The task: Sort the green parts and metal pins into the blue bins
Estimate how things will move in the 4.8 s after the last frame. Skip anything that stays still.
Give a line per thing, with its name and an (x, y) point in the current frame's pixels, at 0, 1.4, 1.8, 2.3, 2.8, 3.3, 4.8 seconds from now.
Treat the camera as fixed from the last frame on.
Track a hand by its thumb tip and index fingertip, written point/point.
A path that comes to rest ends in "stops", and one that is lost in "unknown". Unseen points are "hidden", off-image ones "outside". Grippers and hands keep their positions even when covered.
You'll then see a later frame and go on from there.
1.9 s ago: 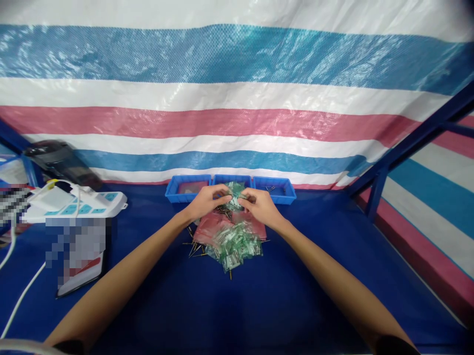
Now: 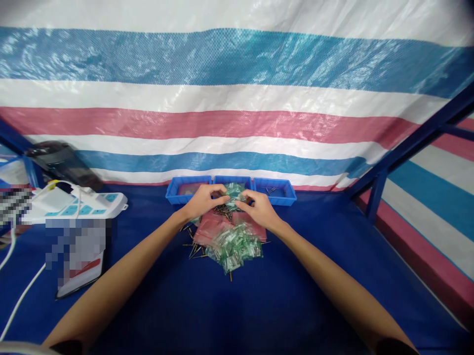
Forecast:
small green part in clear packet: (233, 197) (236, 196) (234, 195) (236, 196) (232, 197) (231, 199) (238, 187)
left hand: (230, 197)/(228, 199) (230, 197)/(230, 197) (228, 199)/(225, 199) (232, 200)/(230, 200) (228, 198)/(228, 200) (227, 193)/(229, 188) (227, 193)/(229, 192)

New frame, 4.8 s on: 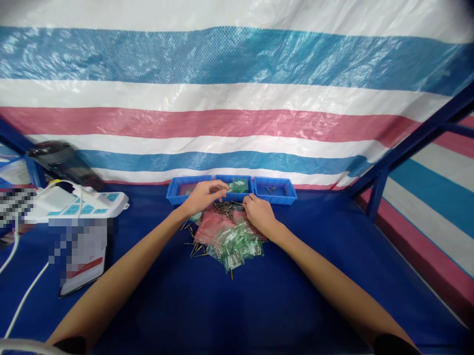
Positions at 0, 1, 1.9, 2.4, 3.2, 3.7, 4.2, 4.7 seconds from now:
left hand: (228, 192)/(230, 191) (230, 189)/(225, 192) (234, 198)/(235, 190) (233, 198)/(233, 191) (235, 201)/(233, 196) (234, 197)/(233, 197) (233, 195)/(233, 189) (235, 200)/(234, 196)
right hand: (245, 203)/(244, 204) (239, 202)/(237, 204) (235, 203)/(233, 204) (242, 195)/(243, 204) (241, 196)/(244, 206) (237, 198)/(237, 199) (241, 195)/(241, 202) (241, 194)/(242, 205)

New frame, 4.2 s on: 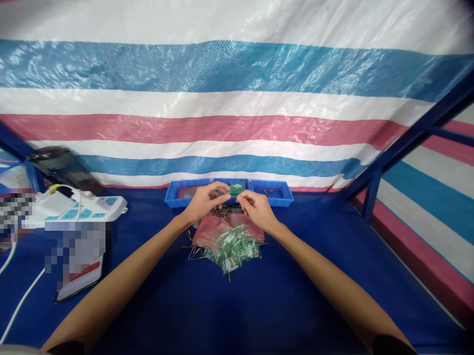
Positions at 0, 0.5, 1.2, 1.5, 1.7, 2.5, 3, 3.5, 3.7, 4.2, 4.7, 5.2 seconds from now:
left hand: (230, 198)/(231, 192) (233, 203)/(232, 199) (232, 200)/(232, 200) (232, 200)/(232, 202) (231, 198)/(231, 195) (232, 202)/(232, 198) (229, 193)/(228, 201) (232, 196)/(231, 204) (231, 195)/(233, 197) (235, 204)/(234, 195) (234, 198)/(232, 189) (232, 194)/(231, 183)
right hand: (238, 197)/(238, 205) (238, 196)/(239, 207) (237, 200)/(236, 197) (236, 202)/(235, 201) (237, 200)/(236, 201) (238, 196)/(239, 207) (236, 201)/(235, 195) (239, 200)/(236, 197) (240, 198)/(238, 194) (243, 194)/(242, 193) (241, 196)/(241, 194) (240, 199)/(238, 195)

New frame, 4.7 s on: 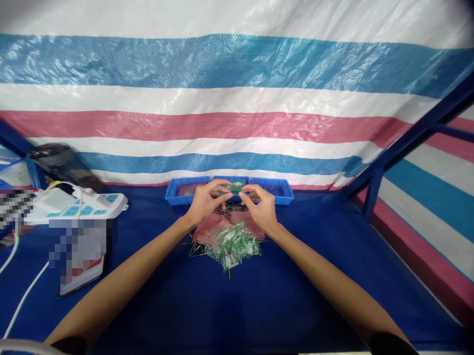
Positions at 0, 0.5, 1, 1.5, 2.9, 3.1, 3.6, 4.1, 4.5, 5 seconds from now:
left hand: (234, 196)/(232, 186) (232, 192)/(231, 181) (236, 198)/(234, 184) (235, 197)/(236, 187) (235, 197)/(236, 196) stops
right hand: (241, 194)/(241, 192) (240, 197)/(238, 193) (242, 194)/(241, 186) (241, 194)/(240, 187) (240, 192)/(241, 206) (238, 194)/(239, 201) (240, 193)/(241, 203) (240, 194)/(236, 193) (239, 195)/(238, 200) (240, 193)/(239, 203)

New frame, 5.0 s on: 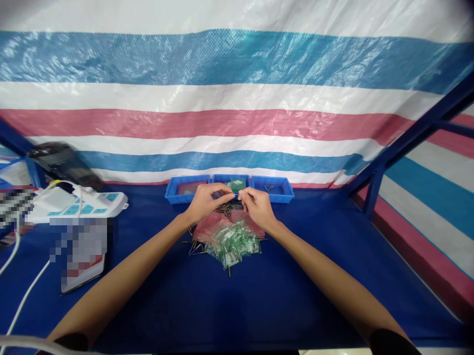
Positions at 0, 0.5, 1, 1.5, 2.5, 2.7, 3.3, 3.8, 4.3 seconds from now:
left hand: (235, 196)/(234, 197) (233, 193)/(231, 199) (234, 193)/(233, 194) (234, 193)/(232, 200) (233, 192)/(234, 198) (233, 190)/(237, 188) (235, 194)/(236, 195) (234, 192)/(234, 192) (223, 183)/(229, 181)

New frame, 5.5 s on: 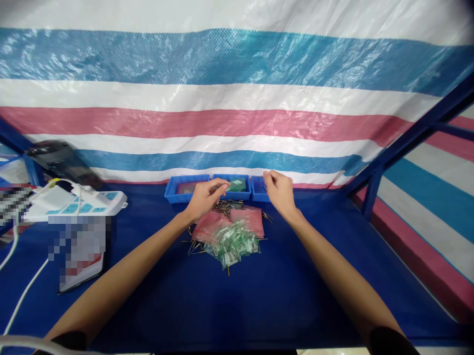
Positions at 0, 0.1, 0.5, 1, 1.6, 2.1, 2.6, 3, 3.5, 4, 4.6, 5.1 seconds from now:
pink translucent plastic bag: (247, 218) (247, 218) (247, 218) (247, 217) (242, 200) (237, 189) (233, 189) (232, 191) (232, 187) (239, 188) (236, 197) (235, 190)
left hand: (227, 187)/(230, 187) (226, 186)/(229, 187) (225, 186)/(228, 187) (226, 186)/(229, 188) (236, 200)/(236, 197) (227, 190)/(222, 196) (226, 192)/(224, 192) (229, 197)/(226, 197) (231, 190)/(228, 176) (228, 185)/(229, 184) (231, 197)/(228, 194) (227, 192)/(226, 187)
right hand: (264, 172)/(265, 186) (269, 172)/(269, 179) (244, 207)/(245, 206) (249, 214)/(248, 214) (250, 193)/(249, 196) (242, 190)/(245, 184) (239, 194)/(242, 194) (239, 196)/(242, 198) (253, 186)/(245, 174) (248, 184)/(246, 185) (241, 191)/(241, 190) (245, 188)/(247, 190)

